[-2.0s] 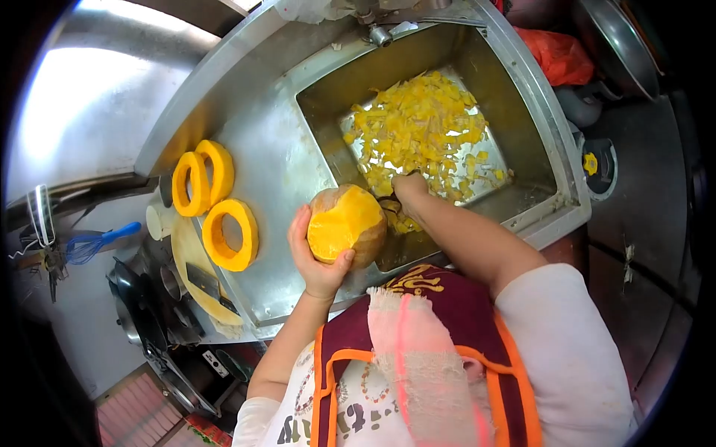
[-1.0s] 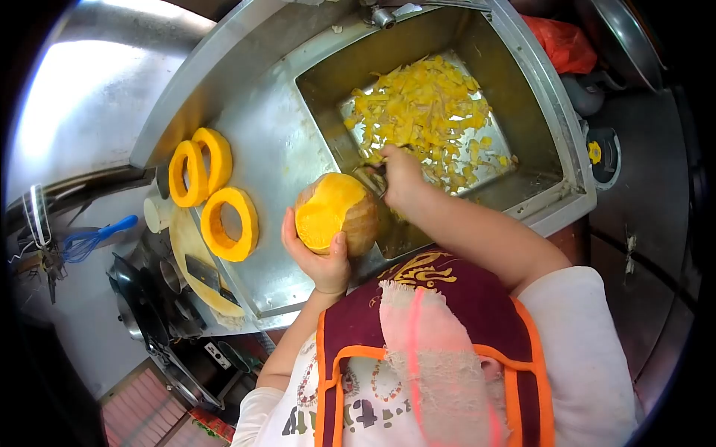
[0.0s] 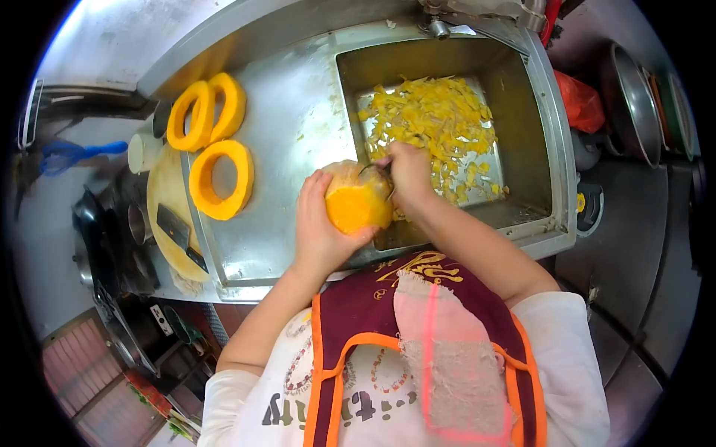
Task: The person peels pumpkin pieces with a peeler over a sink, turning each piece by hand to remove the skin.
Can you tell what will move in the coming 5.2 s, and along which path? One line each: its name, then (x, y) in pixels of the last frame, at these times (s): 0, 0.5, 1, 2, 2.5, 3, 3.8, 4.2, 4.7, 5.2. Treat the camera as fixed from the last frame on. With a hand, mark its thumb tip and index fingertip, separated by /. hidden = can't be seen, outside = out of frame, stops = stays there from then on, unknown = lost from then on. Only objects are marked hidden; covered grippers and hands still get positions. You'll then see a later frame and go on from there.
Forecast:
metal Y-shaped peeler: (378, 173) (405, 188) (390, 173) (383, 165) (381, 170) (402, 170) (368, 183) (370, 188) (370, 184) (379, 175)
left hand: (369, 228)/(329, 176) (365, 226)/(326, 180) (367, 220)/(320, 178) (368, 234)/(339, 175) (365, 224)/(322, 178) (344, 240)/(351, 176) (366, 237)/(334, 177) (368, 231)/(333, 179) (369, 223)/(331, 176) (370, 218)/(326, 174)
right hand: (393, 145)/(393, 147) (409, 158)/(409, 158) (395, 155)/(394, 156) (383, 135)/(380, 137) (389, 139)/(387, 142) (402, 145)/(399, 153) (367, 159)/(376, 151) (369, 157)/(370, 155) (369, 155)/(371, 148) (379, 151)/(385, 143)

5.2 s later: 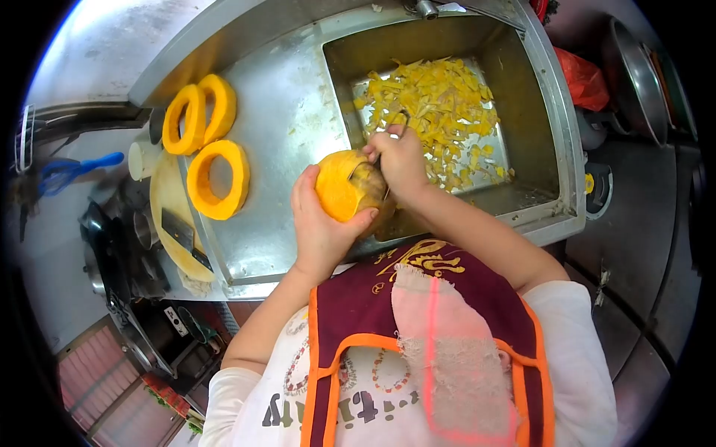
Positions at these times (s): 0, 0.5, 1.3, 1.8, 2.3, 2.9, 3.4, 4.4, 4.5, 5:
partly peeled pumpkin chunk: (352, 190) (358, 192) (361, 193) (352, 204) (346, 257) (349, 276) (340, 259) (358, 269) (363, 268) (361, 263)
metal Y-shaped peeler: (375, 164) (378, 157) (373, 163) (375, 162) (352, 204) (359, 227) (360, 206) (356, 218) (366, 192) (369, 195)
left hand: (365, 210)/(316, 167) (361, 228)/(320, 167) (368, 236)/(335, 165) (307, 182)/(313, 162) (342, 268)/(324, 231) (346, 283)/(326, 254) (306, 258)/(309, 243) (365, 276)/(338, 252) (370, 278)/(346, 255) (360, 275)/(342, 258)
right hand: (372, 139)/(379, 130) (390, 130)/(400, 128) (370, 132)/(368, 132) (366, 135)/(369, 138) (335, 168)/(350, 148) (340, 195)/(347, 179) (343, 180)/(352, 165) (343, 189)/(352, 171) (374, 161)/(382, 145) (365, 167)/(378, 149)

